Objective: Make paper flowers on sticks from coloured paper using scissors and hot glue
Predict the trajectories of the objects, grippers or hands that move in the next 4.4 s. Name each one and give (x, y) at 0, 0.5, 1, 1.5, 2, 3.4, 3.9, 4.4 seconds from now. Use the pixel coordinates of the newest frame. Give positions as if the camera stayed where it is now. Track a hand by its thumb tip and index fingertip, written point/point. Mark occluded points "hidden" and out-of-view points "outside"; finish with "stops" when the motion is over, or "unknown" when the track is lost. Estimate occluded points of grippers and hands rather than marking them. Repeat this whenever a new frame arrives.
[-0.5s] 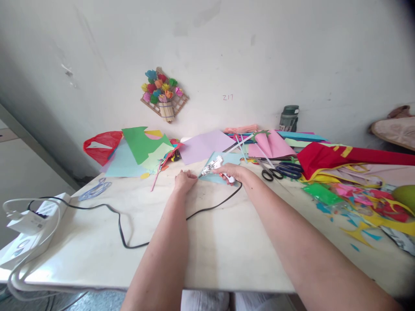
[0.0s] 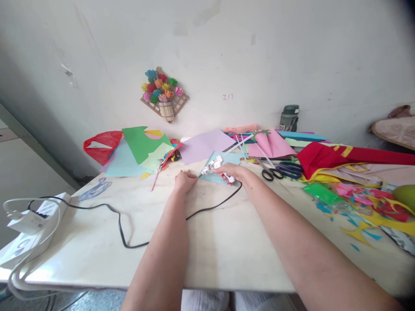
white hot glue gun with black cord: (216, 165) (216, 164) (217, 162) (217, 163) (219, 161) (175, 176) (167, 180) (167, 180)
right hand: (210, 170)/(220, 175) (211, 169)/(221, 175) (212, 167)/(221, 173) (212, 169)/(222, 174) (215, 167)/(221, 172) (181, 183)/(178, 177) (209, 178)/(213, 170) (214, 181)/(214, 173)

